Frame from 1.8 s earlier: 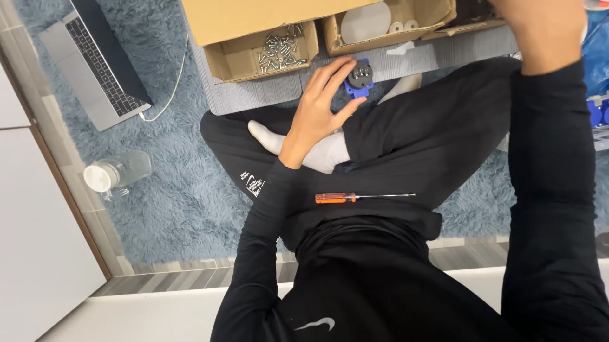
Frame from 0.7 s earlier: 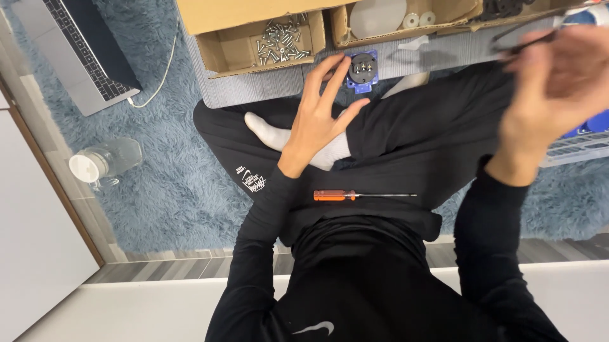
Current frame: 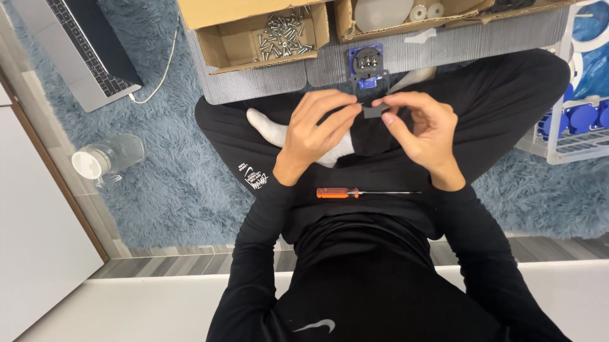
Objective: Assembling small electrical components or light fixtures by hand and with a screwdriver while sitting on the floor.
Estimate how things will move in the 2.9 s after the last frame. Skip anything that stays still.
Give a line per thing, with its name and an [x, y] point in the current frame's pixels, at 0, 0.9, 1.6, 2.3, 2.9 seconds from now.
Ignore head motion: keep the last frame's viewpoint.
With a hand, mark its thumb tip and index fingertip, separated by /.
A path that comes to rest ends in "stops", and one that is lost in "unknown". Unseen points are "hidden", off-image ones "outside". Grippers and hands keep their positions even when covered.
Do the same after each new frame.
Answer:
black square gasket: [370, 93] [367, 62] [367, 64] [369, 69] [365, 69]
left hand: [356, 108]/[361, 106] [354, 81]/[359, 72] [355, 82]/[359, 75] [352, 85]/[356, 79] [369, 95]/[352, 67]
right hand: [381, 114]/[385, 97] [383, 71]/[383, 67] [380, 72]/[380, 68] [386, 79]/[380, 81] [386, 82]/[379, 80]

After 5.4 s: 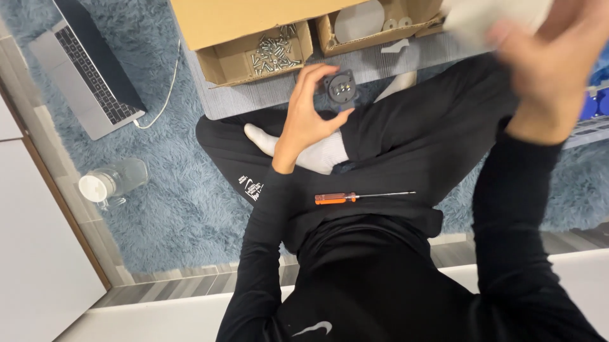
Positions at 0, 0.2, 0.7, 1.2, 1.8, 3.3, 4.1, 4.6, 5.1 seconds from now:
blue socket with black terminal back: [341, 89] [328, 114] [300, 132] [306, 124] [339, 140] [337, 157] [320, 137] [306, 131] [307, 136]
black square gasket: [341, 92] [328, 117] [301, 135] [308, 124] hidden hidden hidden hidden hidden
white plastic socket housing: [490, 19] [420, 80] [367, 94] [349, 122] [357, 135] [338, 140] [332, 122] [324, 121] [320, 120]
left hand: [349, 111]/[335, 70] [337, 137]/[317, 92] [316, 155]/[291, 122] [321, 149]/[298, 102] [345, 154]/[340, 122] [347, 169]/[336, 121] [325, 144]/[317, 107] [297, 126]/[309, 119] [309, 136]/[305, 122]
right hand: [492, 29]/outside [414, 113]/[457, 55] [363, 116]/[372, 73] [345, 138]/[346, 102] [345, 151]/[348, 108] [347, 168]/[334, 125] [392, 9]/[395, 10] unknown

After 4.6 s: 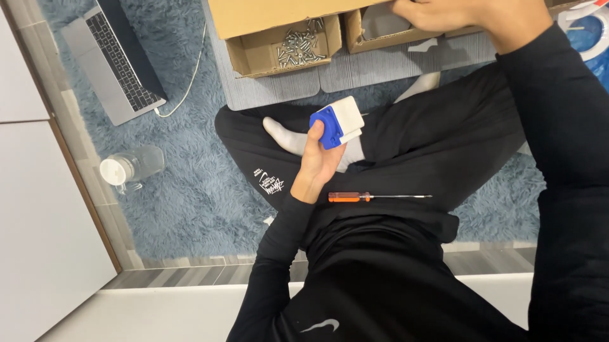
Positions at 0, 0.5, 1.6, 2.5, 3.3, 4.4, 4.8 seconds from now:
blue socket with black terminal back: [326, 127] [329, 131] [347, 146] [368, 167] [361, 104] [369, 78] [366, 80]
white plastic socket housing: [345, 119] [343, 116] [349, 123] [373, 148] [349, 99] [358, 82] [356, 87]
orange-handled screwdriver: [377, 197] [377, 197] [377, 197] [377, 197] [374, 198] [392, 67] [313, 45]
left hand: [318, 122]/[331, 116] [332, 131]/[328, 117] [362, 159]/[343, 106] [385, 162]/[386, 130] [359, 123]/[350, 81] [376, 97]/[345, 68] [366, 113]/[338, 86]

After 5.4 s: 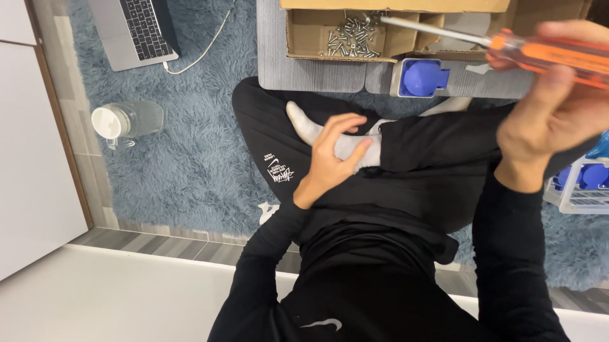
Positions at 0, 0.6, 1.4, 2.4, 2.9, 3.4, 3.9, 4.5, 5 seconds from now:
orange-handled screwdriver: [504, 45] [507, 108] [509, 120] [564, 68] [561, 72] [580, 70] [569, 72] [570, 70] [575, 74]
small silver screw: [371, 17] [366, 104] [375, 112] [444, 87] hidden hidden hidden hidden hidden
left hand: [368, 142]/[362, 120] [368, 119]/[364, 89] [371, 120]/[376, 107] [418, 99]/[423, 75] [413, 94]/[422, 74] stops
right hand: [562, 60]/[560, 28] outside/[577, 100] [600, 134]/[570, 112] [551, 89]/[589, 42] [494, 62]/outside [533, 97]/[583, 46] [475, 54]/outside [515, 93]/[553, 30] [454, 66]/[583, 18]

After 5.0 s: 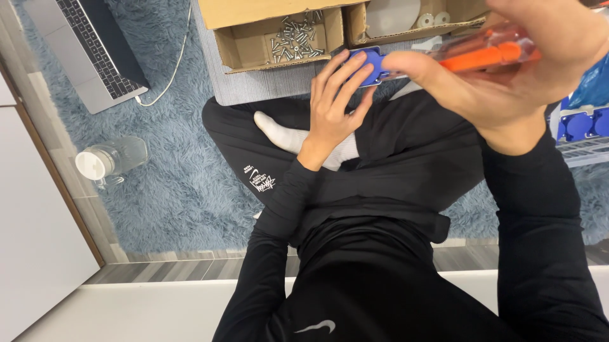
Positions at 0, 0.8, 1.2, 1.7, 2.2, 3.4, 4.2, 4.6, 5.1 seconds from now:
orange-handled screwdriver: [457, 56] [457, 51] [446, 47] [452, 50] [444, 50] [441, 57] [443, 60] [474, 59] [417, 55]
left hand: [371, 85]/[371, 65] [371, 85]/[371, 66] [372, 85]/[372, 66] [371, 85]/[371, 67] [371, 86]/[372, 67] [370, 87]/[371, 68] [375, 82]/[373, 63] [375, 84]/[372, 65] [384, 108]/[369, 85]
right hand: [386, 55]/outside [410, 39]/outside [435, 67]/outside [412, 66]/[472, 9] [435, 65]/outside [431, 76]/[462, 13] [402, 56]/[510, 12] [475, 51]/[518, 28] [449, 48]/[510, 27]

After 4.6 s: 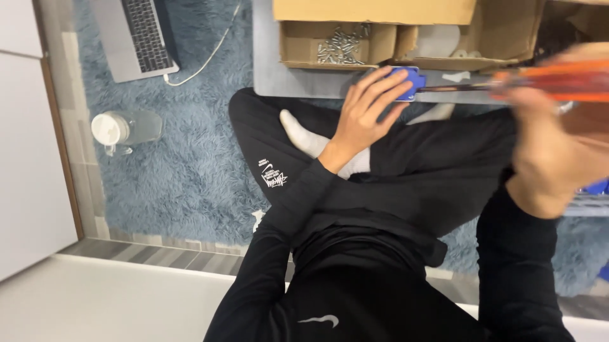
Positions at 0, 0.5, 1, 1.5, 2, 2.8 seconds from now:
orange-handled screwdriver: [519, 85] [471, 72] [413, 42] [464, 68] [490, 120] [491, 135]
small silver screw: hidden hidden hidden [361, 36] [360, 101] [378, 142]
left hand: [405, 100]/[408, 81] [411, 123]/[404, 98] [378, 160]/[375, 142] [369, 154]/[369, 133] [354, 119]/[352, 92] [370, 149]/[375, 140]
right hand: [519, 79]/[568, 62] [499, 72]/[570, 56] [413, 48]/[454, 33] [493, 74]/[550, 70] [539, 122]/[593, 114] [520, 135]/[590, 104]

